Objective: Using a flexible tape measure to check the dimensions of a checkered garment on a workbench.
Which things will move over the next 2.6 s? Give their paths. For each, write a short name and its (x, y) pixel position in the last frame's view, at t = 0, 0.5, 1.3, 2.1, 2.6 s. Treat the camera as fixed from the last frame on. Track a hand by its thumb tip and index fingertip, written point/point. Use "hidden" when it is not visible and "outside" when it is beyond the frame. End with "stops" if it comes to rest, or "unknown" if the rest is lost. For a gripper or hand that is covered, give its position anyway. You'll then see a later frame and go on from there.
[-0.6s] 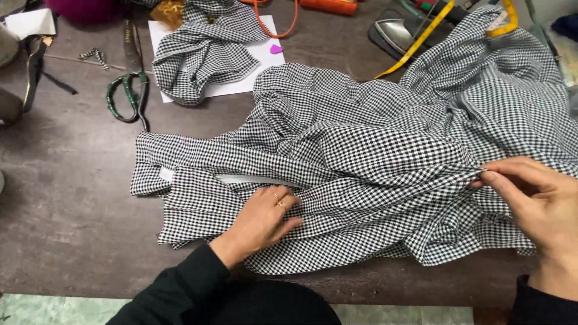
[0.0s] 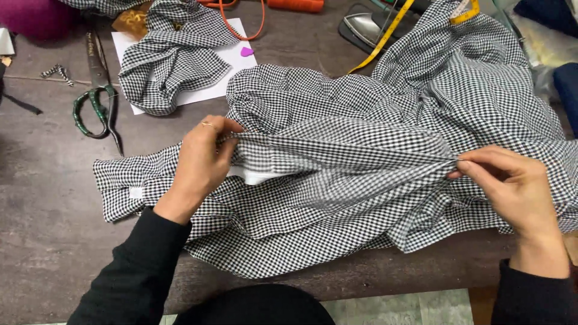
left hand: (232, 141)/(243, 131) (277, 230)/(293, 210) (251, 189)/(246, 186) (250, 200)/(241, 205) (201, 184)/(203, 171)
right hand: (459, 165)/(457, 159) (449, 164)/(448, 158) (455, 159)/(454, 155) (454, 160)/(453, 155) (441, 170)/(439, 161)

